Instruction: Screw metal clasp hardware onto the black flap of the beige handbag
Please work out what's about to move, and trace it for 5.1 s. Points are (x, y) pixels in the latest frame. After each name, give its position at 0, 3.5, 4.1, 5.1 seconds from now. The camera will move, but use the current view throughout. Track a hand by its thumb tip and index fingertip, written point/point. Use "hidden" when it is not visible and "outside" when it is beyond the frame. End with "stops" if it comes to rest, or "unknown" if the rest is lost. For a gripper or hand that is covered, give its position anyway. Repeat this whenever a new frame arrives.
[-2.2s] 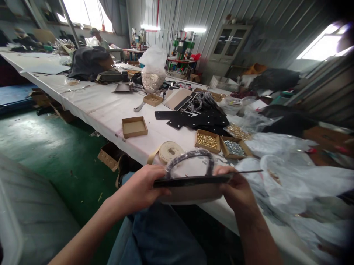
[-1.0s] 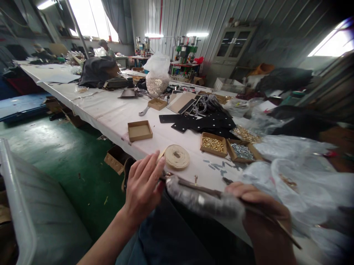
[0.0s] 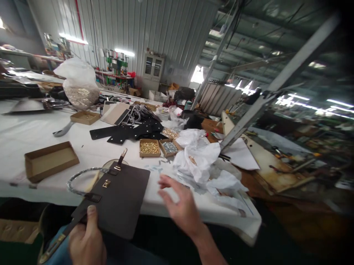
brown and beige handbag panel with handle: (115, 199) (118, 211) (90, 226) (87, 229)
small gold clasp fitting: hidden (130, 197) (83, 206) (72, 215)
left hand: (96, 204)/(99, 208) (87, 200)/(93, 195) (65, 212)/(82, 210) (63, 219)/(82, 208)
right hand: (162, 192)/(161, 178) (127, 198)/(130, 191) (83, 206)/(85, 199) (73, 213)/(75, 216)

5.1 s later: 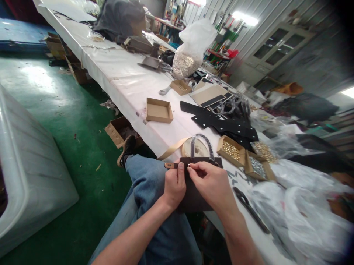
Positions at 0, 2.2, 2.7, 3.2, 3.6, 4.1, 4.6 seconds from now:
brown and beige handbag panel with handle: (196, 185) (232, 197) (228, 197) (229, 209) (216, 205) (224, 209) (222, 208)
small gold clasp fitting: (189, 166) hidden hidden hidden (228, 194) (253, 204) hidden
left hand: (182, 164)/(189, 165) (214, 171)/(203, 166) (205, 168)/(199, 165) (212, 175)/(205, 173) (208, 175)/(201, 175) (210, 175)/(202, 175) (213, 180)/(201, 176)

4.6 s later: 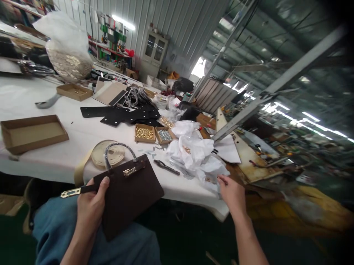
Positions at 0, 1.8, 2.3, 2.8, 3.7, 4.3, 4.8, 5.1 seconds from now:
brown and beige handbag panel with handle: (128, 193) hidden hidden (117, 216) (94, 168) (94, 168) (101, 170) (97, 176)

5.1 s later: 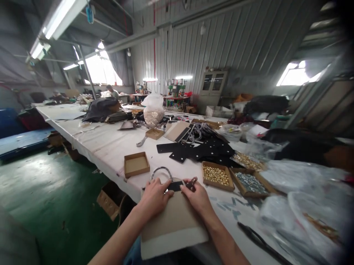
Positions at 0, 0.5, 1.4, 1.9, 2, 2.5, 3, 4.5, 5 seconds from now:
brown and beige handbag panel with handle: (173, 217) (170, 206) (168, 206) (171, 206) (171, 204) (171, 205) stops
left hand: (172, 188)/(172, 178) (173, 185)/(172, 176) (172, 186)/(169, 182) (170, 185)/(175, 184) (172, 186)/(175, 184) (172, 188)/(174, 185) (171, 189)/(170, 186) (171, 186)/(175, 182) (175, 183)/(175, 180)
right hand: (182, 181)/(183, 178) (182, 180)/(184, 177) (183, 183)/(188, 176) (184, 182)/(201, 172) (184, 182)/(203, 172) (209, 183)/(210, 180) (209, 198)/(206, 196) (181, 187)/(177, 183) (181, 186)/(178, 183)

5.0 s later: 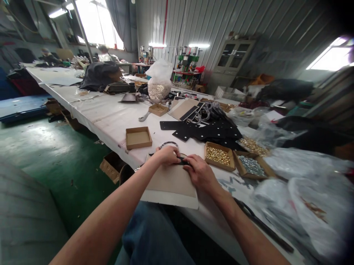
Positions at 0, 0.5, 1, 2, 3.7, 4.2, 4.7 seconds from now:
brown and beige handbag panel with handle: (171, 182) (171, 184) (171, 180) (171, 183) (171, 182) (161, 168) (166, 175)
left hand: (180, 162)/(180, 159) (178, 161)/(179, 160) (179, 160)/(181, 161) (179, 165)/(182, 161) (181, 170)/(179, 159) (190, 175)/(179, 160) (190, 172)/(180, 159)
right hand: (186, 165)/(183, 162) (186, 166)/(183, 163) (185, 166)/(182, 163) (189, 159)/(186, 152) (186, 162)/(182, 161) unknown

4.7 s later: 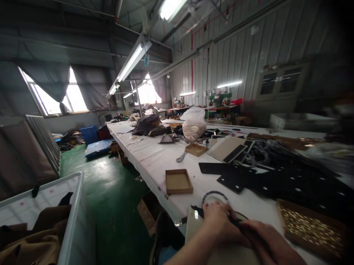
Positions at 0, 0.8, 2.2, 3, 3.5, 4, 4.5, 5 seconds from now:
brown and beige handbag panel with handle: (216, 241) (229, 261) (228, 262) (227, 264) outside outside outside outside
black pliers: outside outside outside outside outside outside outside (262, 234)
small silver backing plate: hidden hidden (238, 229) (240, 232) (240, 233) (240, 235) (241, 236) (238, 232)
left hand: (253, 247)/(233, 221) (247, 243)/(233, 219) (244, 242)/(230, 219) (240, 235)/(226, 220) (241, 237)/(225, 222) (239, 238)/(225, 223) (232, 232)/(221, 215) (231, 234)/(223, 221)
right hand: (248, 233)/(242, 223) (247, 231)/(241, 224) (241, 229)/(239, 220) (244, 231)/(240, 215) (247, 233)/(244, 221) (261, 241)/(259, 226) outside (257, 207)/(274, 233)

